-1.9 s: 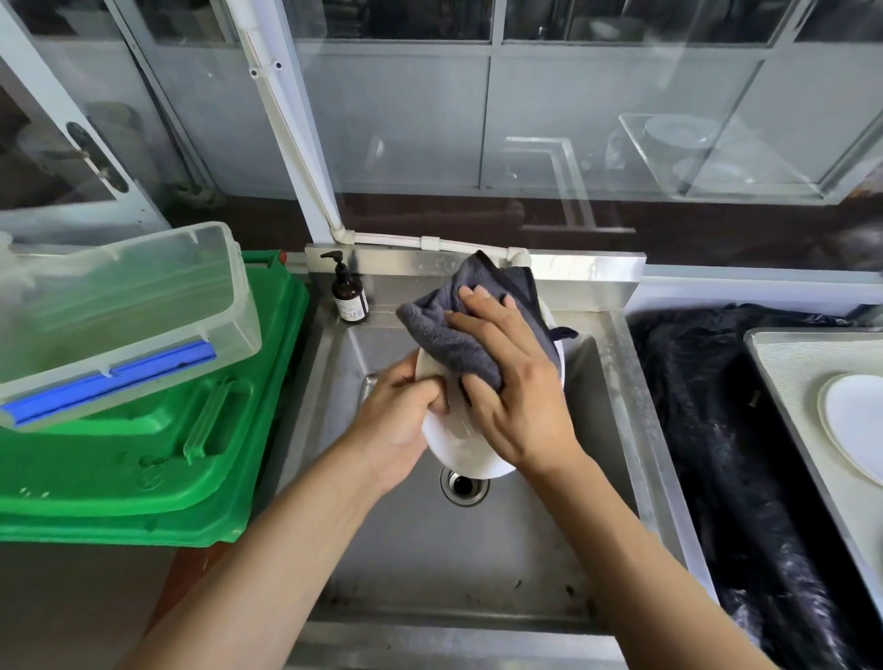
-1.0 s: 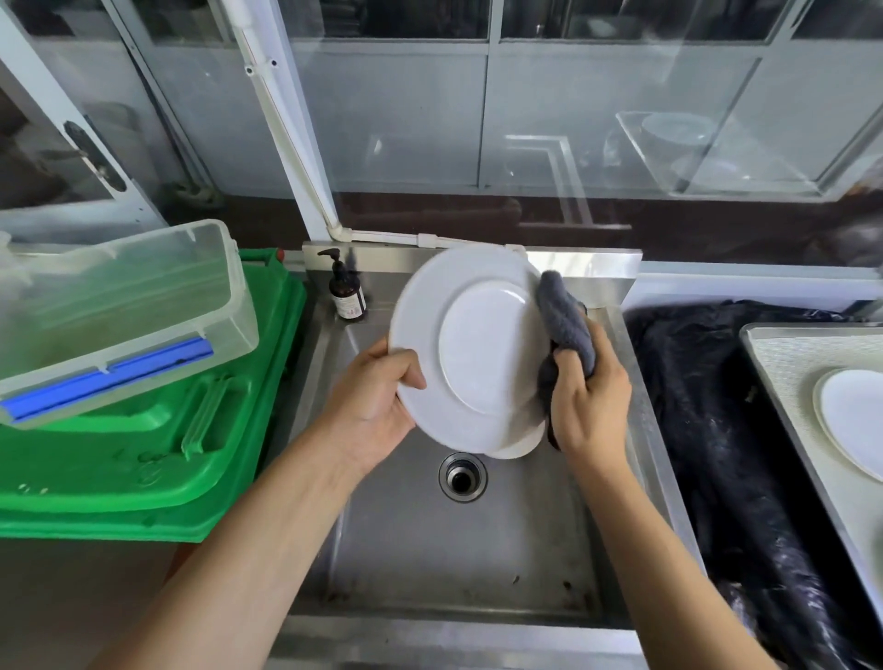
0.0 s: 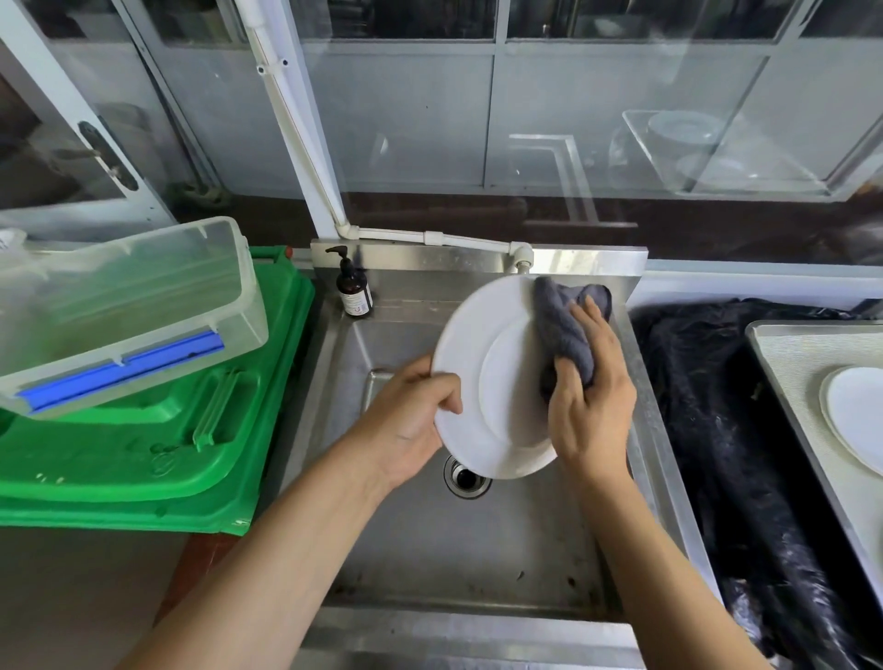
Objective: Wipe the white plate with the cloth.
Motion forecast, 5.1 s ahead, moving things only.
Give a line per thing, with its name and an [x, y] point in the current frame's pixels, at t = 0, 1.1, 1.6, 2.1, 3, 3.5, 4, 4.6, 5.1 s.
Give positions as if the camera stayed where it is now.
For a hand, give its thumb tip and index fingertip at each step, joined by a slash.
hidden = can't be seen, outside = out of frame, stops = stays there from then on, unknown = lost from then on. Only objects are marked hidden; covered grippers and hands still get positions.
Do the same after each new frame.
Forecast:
white plate: [508, 377] [474, 374] [469, 321] [478, 329] [492, 381] [512, 409] [570, 413] [551, 438] [547, 449]
dark grey cloth: [568, 329] [495, 303] [537, 407] [576, 387] [602, 439] [689, 523] [713, 554] stops
left hand: [454, 411]/[468, 380] [427, 401]/[442, 380] [428, 373]/[435, 332] [426, 316]/[431, 306] [482, 374]/[470, 354] [509, 399]/[488, 378] [566, 445]/[562, 446] [561, 515]/[554, 438] [484, 432]/[481, 395]
right hand: [564, 364]/[568, 307] [492, 338]/[480, 290] [546, 382]/[547, 361] [559, 358]/[566, 345] [606, 460]/[619, 441] [638, 553]/[656, 512] [649, 437]/[629, 442] [624, 442]/[621, 440] [630, 461]/[633, 450]

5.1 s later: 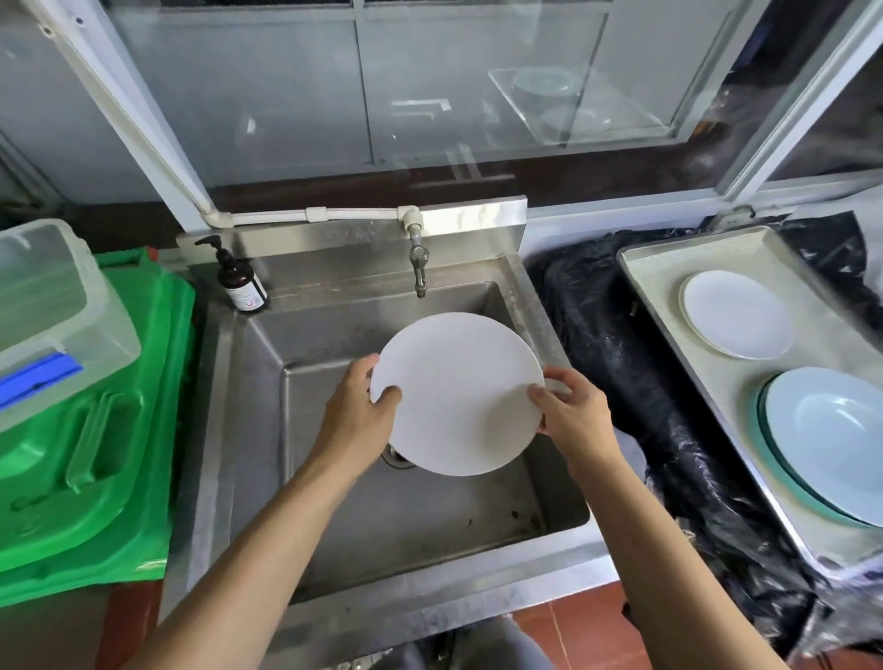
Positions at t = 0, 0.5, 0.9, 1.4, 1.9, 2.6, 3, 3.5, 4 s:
white plate: [458, 394] [537, 378] [652, 369] [734, 355] [730, 324] [736, 317] stops
left hand: [393, 391]/[385, 357] [497, 367]/[482, 329] [638, 352]/[620, 323] [699, 334]/[721, 329] [719, 309]/[703, 298] [713, 311]/[724, 288] [708, 307]/[719, 284] [609, 338]/[627, 309] [461, 383]/[473, 358]
right hand: [532, 386]/[531, 375] [636, 375]/[622, 368] [754, 361]/[742, 366] [829, 343]/[809, 359] [804, 313]/[793, 324] [803, 311]/[795, 305] [770, 303]/[760, 289] [669, 323]/[656, 305] [538, 371]/[529, 353]

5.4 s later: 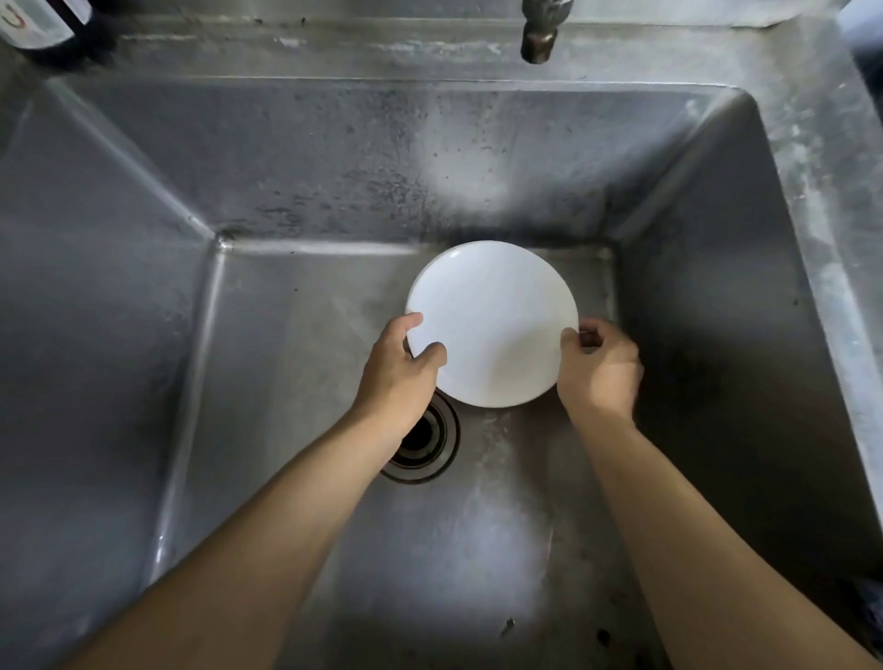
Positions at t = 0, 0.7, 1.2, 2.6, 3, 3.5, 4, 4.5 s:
dark grey cloth: [869, 611] [869, 611] [869, 611] [869, 611] [873, 564] outside outside hidden
white plate: [493, 323] [458, 371] [409, 502] [340, 597] hidden hidden hidden hidden
left hand: [443, 355]/[426, 318] [380, 420]/[354, 362] [309, 532]/[287, 495] outside/[234, 668] unknown
right hand: [576, 333]/[577, 323] [568, 370]/[568, 353] [522, 461]/[512, 471] outside outside outside unknown

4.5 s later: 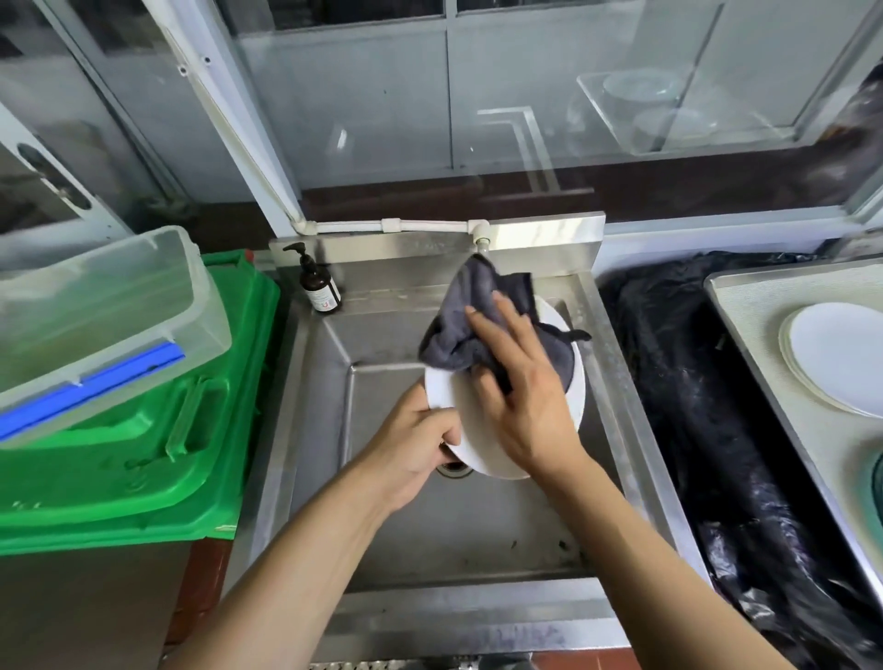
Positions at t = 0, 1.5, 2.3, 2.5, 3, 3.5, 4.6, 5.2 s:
dark grey cloth: [494, 329] [526, 323] [468, 327] [474, 357] [454, 336] [484, 356] [538, 364] [541, 418]
white plate: [504, 387] [470, 357] [472, 351] [453, 344] [464, 356] [448, 329] [451, 330] [456, 326]
left hand: [454, 439]/[467, 417] [428, 412]/[441, 366] [429, 412]/[444, 359] [420, 408]/[436, 349] [425, 420]/[438, 375] [411, 389]/[419, 344] [387, 345]/[382, 329] [395, 363]/[398, 314]
right hand: [473, 373]/[462, 321] [529, 357]/[526, 316] [460, 367]/[438, 322] [463, 398]/[440, 353] [441, 368]/[427, 322] [485, 397]/[469, 359] [492, 363]/[506, 358] [521, 356]/[515, 339]

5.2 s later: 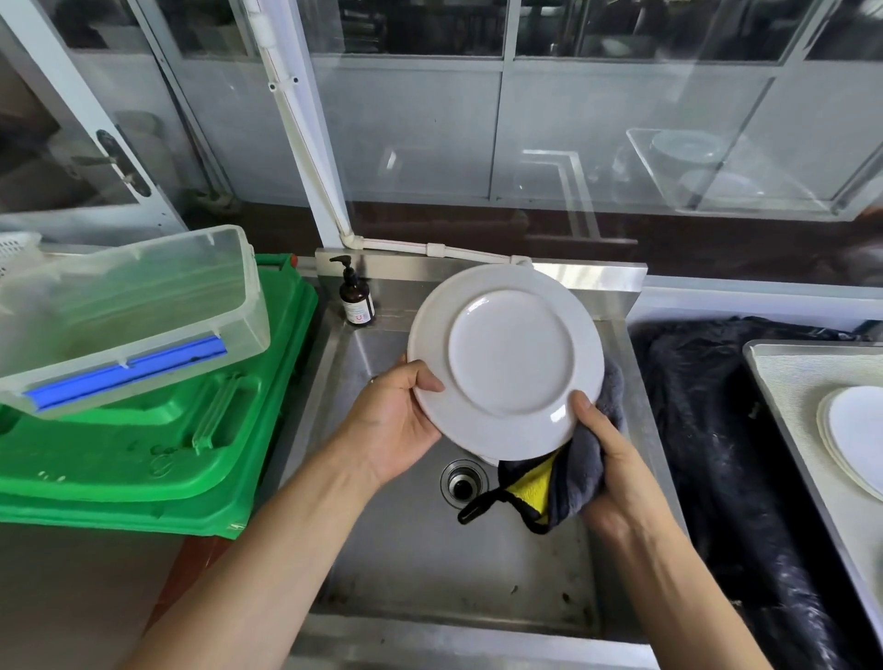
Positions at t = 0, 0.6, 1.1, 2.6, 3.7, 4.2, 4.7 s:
dark grey cloth: [566, 463] [596, 392] [518, 323] [564, 421] [513, 342] [507, 384] [488, 321]
white plate: [505, 362] [494, 391] [491, 400] [495, 339] [486, 362] [474, 339] [507, 391]
left hand: [444, 391]/[451, 343] [454, 413]/[475, 377] [462, 415]/[473, 396] [453, 374]/[450, 324] [449, 382]/[465, 346] [435, 370]/[452, 334] [466, 394]/[491, 376]
right hand: [567, 401]/[557, 382] [587, 397]/[581, 371] [520, 365]/[516, 321] [569, 402]/[571, 381] [497, 397]/[486, 337] [508, 427]/[500, 368] [470, 365]/[442, 314]

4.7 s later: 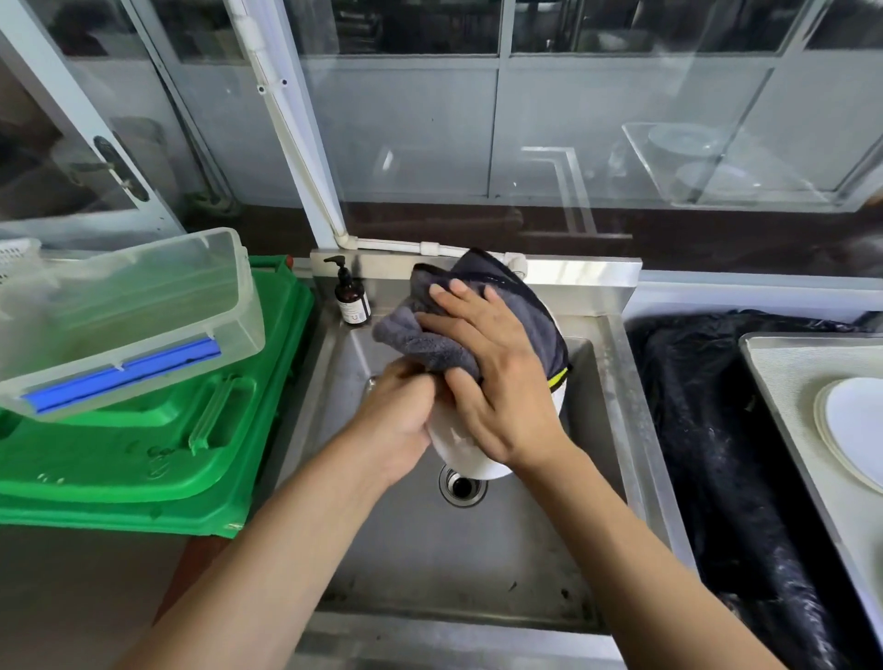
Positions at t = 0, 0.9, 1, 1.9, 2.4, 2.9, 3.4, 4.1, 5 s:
dark grey cloth: [472, 318] [501, 419] [482, 413] [532, 394] [537, 409] [529, 358] [494, 444] [701, 486] [687, 573]
white plate: [493, 387] [451, 318] [447, 316] [481, 357] [480, 362] [490, 378] [465, 356] [550, 409] [604, 431]
left hand: [453, 390]/[476, 373] [418, 346]/[415, 307] [415, 347]/[414, 309] [412, 333]/[407, 306] [406, 404]/[428, 361] [427, 415]/[454, 375] [407, 407]/[436, 348] [497, 446]/[529, 401] [539, 461]/[561, 418]
right hand: [454, 362]/[426, 312] [496, 432]/[520, 371] [472, 442]/[487, 375] [544, 367]/[545, 365] [551, 365]/[560, 347] [505, 366]/[498, 313] [490, 467]/[466, 429] [680, 506]/[698, 467] [705, 448]/[683, 436]

